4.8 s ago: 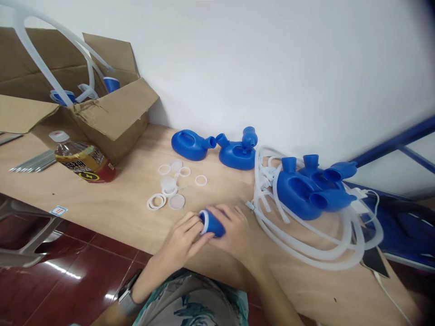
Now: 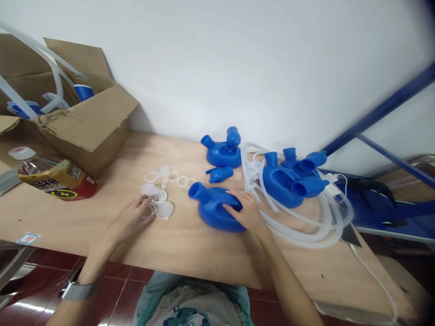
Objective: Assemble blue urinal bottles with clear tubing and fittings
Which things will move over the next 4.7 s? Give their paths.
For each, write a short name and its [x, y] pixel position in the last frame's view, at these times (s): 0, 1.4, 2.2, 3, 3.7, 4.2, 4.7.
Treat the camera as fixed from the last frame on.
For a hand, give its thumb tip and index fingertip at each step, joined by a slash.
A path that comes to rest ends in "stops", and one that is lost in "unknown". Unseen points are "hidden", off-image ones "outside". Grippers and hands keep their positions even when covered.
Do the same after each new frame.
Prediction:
small blue urinal attachment with handle: [220, 175] [220, 175] [220, 175] [220, 175] [220, 175] [225, 192] [224, 208]
blue urinal bottle: [221, 209] [227, 214] [231, 227] [178, 158] [183, 153] stops
white plastic ring: [146, 208] [202, 195] hidden [149, 136] [156, 133] [160, 133] [160, 133]
white plastic ring: hidden [144, 213] [144, 213] [144, 213] [144, 213] [152, 211] [196, 197]
left hand: [155, 211]/[155, 197] [210, 200]/[210, 193] [214, 228]/[238, 225] [128, 199]/[134, 188] [148, 226]/[147, 212] [157, 215]/[154, 204] [199, 201]/[187, 207]
right hand: [225, 202]/[225, 192] [232, 207]/[229, 198] [227, 227]/[232, 215] [182, 148]/[184, 141] [184, 150]/[189, 140] [221, 192]/[226, 193] [221, 213]/[221, 195]

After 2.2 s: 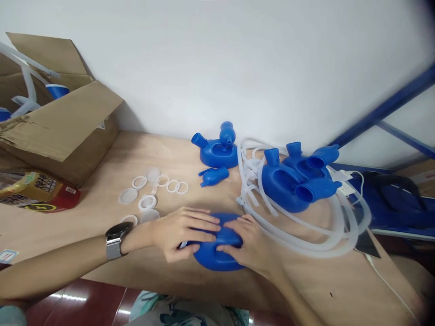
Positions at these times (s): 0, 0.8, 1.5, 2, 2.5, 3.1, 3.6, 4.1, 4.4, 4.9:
small blue urinal attachment with handle: [214, 177] [214, 177] [214, 177] [217, 197] [212, 220] [223, 244] [215, 312] [220, 322] [207, 235] [208, 230]
blue urinal bottle: [219, 243] [161, 163] [170, 155] stops
white plastic ring: hidden [121, 140] [135, 135] [141, 135] stops
white plastic ring: [128, 223] [128, 223] [128, 223] [134, 223] [175, 212] [205, 237] hidden hidden hidden hidden
left hand: [197, 248]/[224, 246] [93, 218]/[106, 201] [133, 238]/[132, 222] [139, 227]/[139, 213] [178, 217]/[167, 222] [209, 244]/[214, 218] outside [216, 312]/[236, 284] [203, 213]/[206, 199] [201, 204]/[202, 211]
right hand: [215, 242]/[222, 228] [163, 152]/[167, 142] [171, 151]/[177, 140] [212, 198]/[219, 198] [208, 226]/[207, 206] [220, 249]/[213, 230] outside/[209, 311] [208, 325]/[207, 292] [200, 239]/[202, 211] [204, 253]/[200, 221]

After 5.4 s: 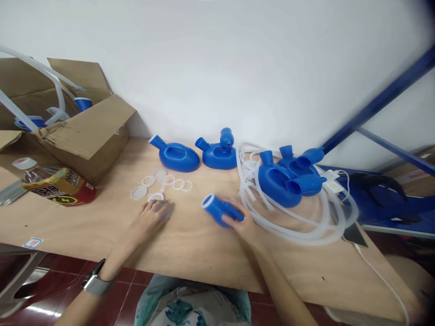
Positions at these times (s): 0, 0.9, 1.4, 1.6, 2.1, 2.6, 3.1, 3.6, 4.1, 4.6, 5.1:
small blue urinal attachment with handle: [222, 211] [219, 220] [208, 257] [216, 250] [222, 253] [221, 234] [219, 231] [214, 219] [216, 219] [216, 212] [217, 213]
white plastic ring: [208, 201] [201, 213] [185, 244] [191, 240] hidden hidden hidden hidden hidden hidden hidden
translucent cap with strap: [173, 209] [201, 208] [190, 231] [195, 235] [201, 248] [203, 228] [201, 224] [200, 222] [203, 225] [206, 216] hidden
left hand: [165, 214]/[171, 204] [201, 209]/[204, 203] [201, 209]/[200, 217] [202, 218]/[212, 220] [213, 260]/[225, 220] [221, 233]/[228, 215] [212, 208]/[217, 221] [207, 204]/[214, 209] [211, 209]/[217, 216] [212, 197]/[214, 211] [217, 203]/[218, 211]
right hand: [222, 214]/[223, 200] [225, 211]/[220, 207] [207, 266]/[201, 244] [211, 268]/[207, 240] [221, 248]/[212, 236] [220, 232]/[222, 216] [215, 231]/[221, 217] [215, 216]/[217, 209] [215, 218]/[218, 214] [220, 197]/[224, 208] [220, 202]/[224, 210]

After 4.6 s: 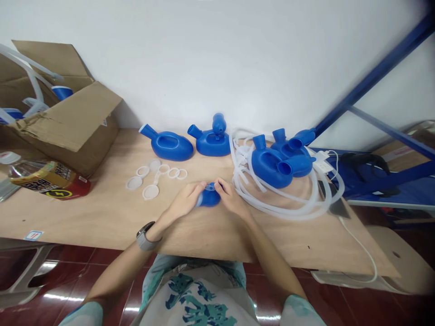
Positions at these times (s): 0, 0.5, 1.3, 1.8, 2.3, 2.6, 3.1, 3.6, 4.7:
small blue urinal attachment with handle: [209, 196] [211, 196] [207, 197] [203, 186] [207, 165] [205, 161] [212, 167] stops
blue urinal bottle: [172, 146] [172, 146] [172, 146] [172, 146] [172, 146] [172, 146] [172, 153] [172, 160] [174, 159]
white plastic ring: [143, 128] [143, 128] [143, 128] [143, 128] [143, 128] [143, 128] [140, 137] [142, 148] [141, 145]
white plastic ring: hidden hidden hidden [189, 187] [197, 165] [196, 161] hidden hidden hidden
translucent cap with strap: [200, 199] hidden hidden [190, 187] [197, 165] [196, 161] hidden hidden hidden
translucent cap with strap: [151, 191] [151, 191] [151, 191] [151, 191] [147, 185] [137, 178] [124, 149] [144, 142] [136, 174]
left hand: [205, 181]/[207, 195] [210, 187]/[212, 195] [207, 190]/[207, 194] [196, 194]/[192, 174] [150, 192]/[154, 182] [144, 181]/[137, 167] [130, 150]/[130, 146] [141, 138]/[152, 139] [137, 159]/[135, 164]
right hand: [213, 181]/[217, 191] [212, 186]/[217, 193] [212, 191]/[214, 195] [203, 178]/[208, 182] [203, 168]/[209, 167] [193, 163]/[199, 152] [174, 149]/[176, 140] [178, 156]/[179, 147] [178, 154]/[181, 148]

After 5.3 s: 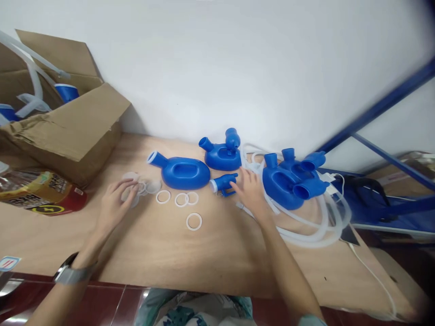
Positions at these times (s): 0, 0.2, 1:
clear corrugated tube: [296, 242] [296, 242] [238, 134]
left hand: [137, 187]/[139, 185] [143, 205]/[146, 200] [199, 165]/[204, 143]
right hand: [230, 180]/[238, 167] [248, 189]/[254, 181] [201, 168]/[200, 134]

